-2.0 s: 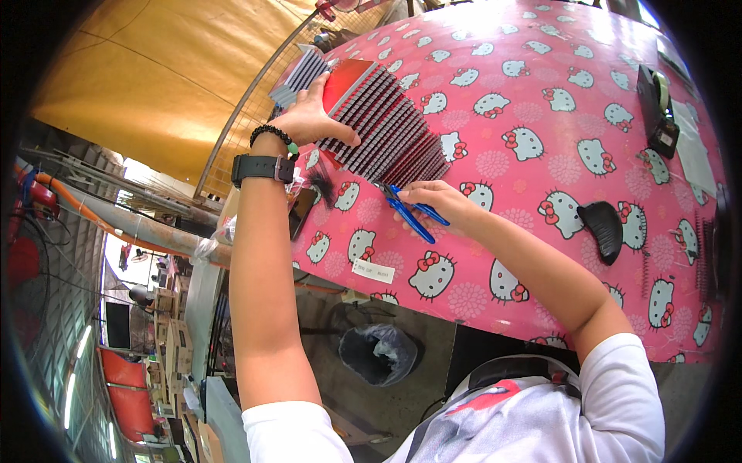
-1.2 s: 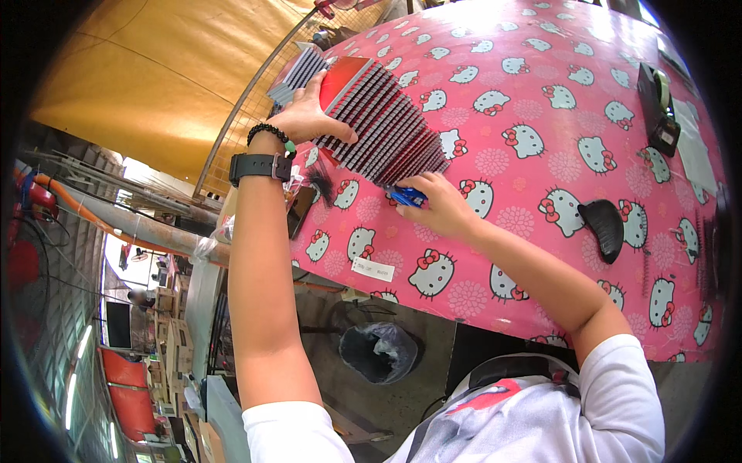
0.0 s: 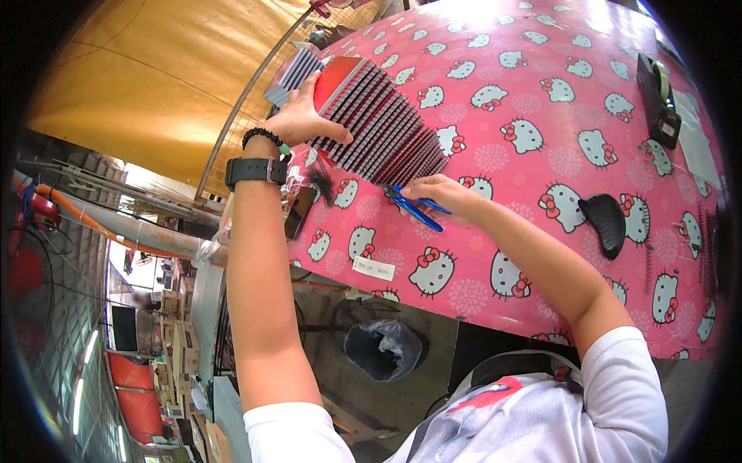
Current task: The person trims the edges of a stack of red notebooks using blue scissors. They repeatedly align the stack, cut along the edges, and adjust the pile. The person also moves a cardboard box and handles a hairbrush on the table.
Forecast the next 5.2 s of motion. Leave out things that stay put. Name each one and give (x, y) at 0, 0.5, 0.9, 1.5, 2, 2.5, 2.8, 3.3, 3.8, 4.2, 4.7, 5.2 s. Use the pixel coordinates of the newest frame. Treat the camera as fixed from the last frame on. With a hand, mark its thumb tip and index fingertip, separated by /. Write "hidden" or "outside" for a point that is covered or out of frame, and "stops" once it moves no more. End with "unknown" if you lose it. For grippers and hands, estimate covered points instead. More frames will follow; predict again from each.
blue-handled cutting pliers: (409, 204) (409, 197) (413, 197) (410, 196) (414, 204) (418, 208) (417, 202) (420, 206) (421, 202) (422, 206) stops
right hand: (402, 196)/(403, 204) (414, 208)/(406, 184) (415, 209)/(414, 188) (410, 205)/(414, 195) (417, 215)/(413, 191) (416, 200)/(414, 204) (425, 210)/(416, 186) (425, 219)/(419, 193) (423, 215)/(423, 198) (432, 217)/(423, 195) (429, 220)/(425, 196) (425, 218)/(426, 202)

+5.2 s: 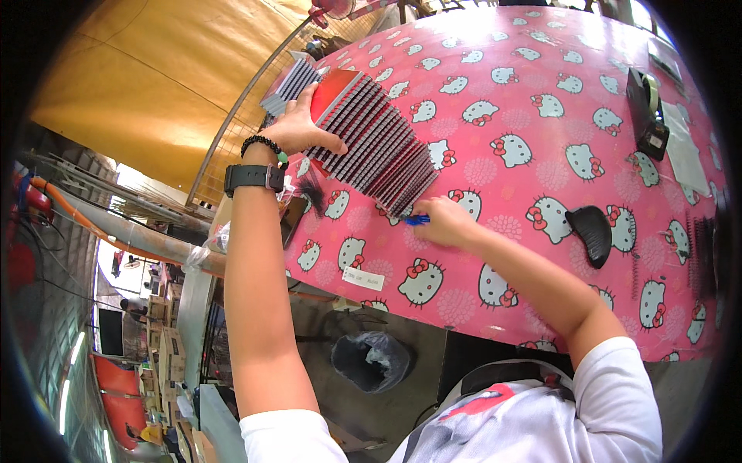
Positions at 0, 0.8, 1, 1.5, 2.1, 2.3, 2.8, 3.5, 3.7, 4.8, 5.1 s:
blue-handled cutting pliers: (415, 220) (408, 224) (414, 215) (409, 224) (408, 225) (406, 222) (410, 225) (424, 223) (451, 201) (468, 201) (468, 201)
stack of red spiral notebooks: (369, 141) (369, 142) (374, 137) (371, 141) (372, 139) (371, 138) (372, 138) (364, 141) (375, 132) (391, 123) (391, 120)
left hand: (338, 149)/(310, 84) (342, 151)/(311, 85) (343, 150)/(311, 85) (341, 148)/(311, 86) (342, 145)/(314, 79) (342, 146)/(312, 81) (342, 145)/(313, 79) (334, 114)/(298, 77) (291, 109)/(282, 90) (354, 165)/(372, 151) (347, 151)/(368, 135)
right hand: (416, 228)/(417, 213) (415, 233)/(412, 215) (413, 222)/(414, 216) (419, 233)/(415, 210) (415, 236)/(416, 214) (411, 231)/(413, 217) (419, 234)/(419, 212) (412, 219)/(420, 217) (449, 211)/(448, 190) (453, 118)/(446, 116) (442, 100)/(435, 103)

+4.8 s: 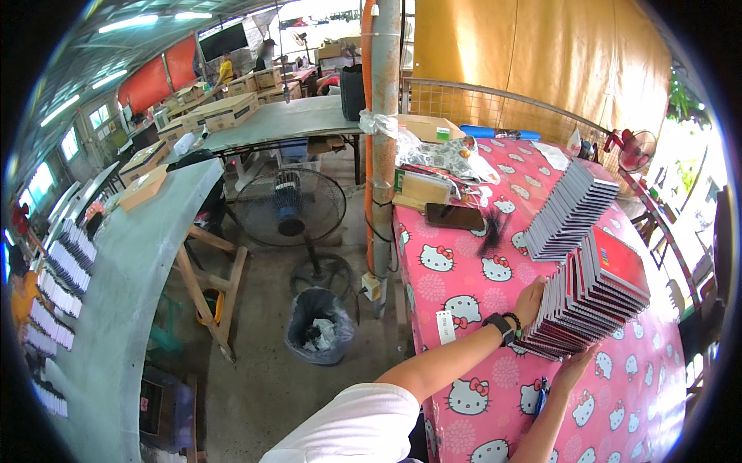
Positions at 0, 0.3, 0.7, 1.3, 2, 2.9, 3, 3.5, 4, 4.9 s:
stack of red spiral notebooks: (586, 299) (591, 302) (595, 300) (602, 301) (595, 301) (593, 302) (588, 300) (581, 292) (588, 292) (595, 267)
left hand: (542, 278)/(553, 285) (556, 269)/(570, 280) (557, 270)/(563, 270) (570, 264)/(570, 270) (578, 229)/(589, 241) (583, 212)/(589, 219) (562, 225)/(572, 234) (534, 267)/(545, 285) (523, 333)/(520, 316) (556, 306)/(543, 283)
right hand: (598, 351)/(593, 337) (615, 342)/(605, 328) (614, 334)/(606, 317) (617, 327)/(622, 313) (633, 308)/(621, 300) (646, 306)/(644, 297) (620, 333)/(629, 326) (521, 347)/(520, 345) (547, 342)/(559, 335) (623, 271)/(607, 267)

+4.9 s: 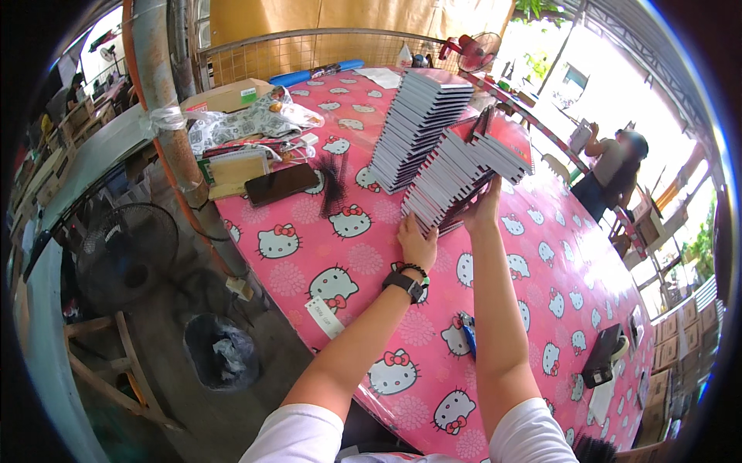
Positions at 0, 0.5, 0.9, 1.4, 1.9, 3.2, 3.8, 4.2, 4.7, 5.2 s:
stack of red spiral notebooks: (464, 174) (454, 161) (462, 157) (454, 158) (460, 167) stops
left hand: (435, 229)/(409, 210) (438, 219)/(411, 201) (432, 217)/(411, 197) (419, 213)/(408, 200) (514, 323)/(528, 292) unknown
right hand: (502, 170)/(478, 169) (518, 111)/(525, 121) (508, 130)/(517, 126) (558, 391)/(556, 381) outside unknown

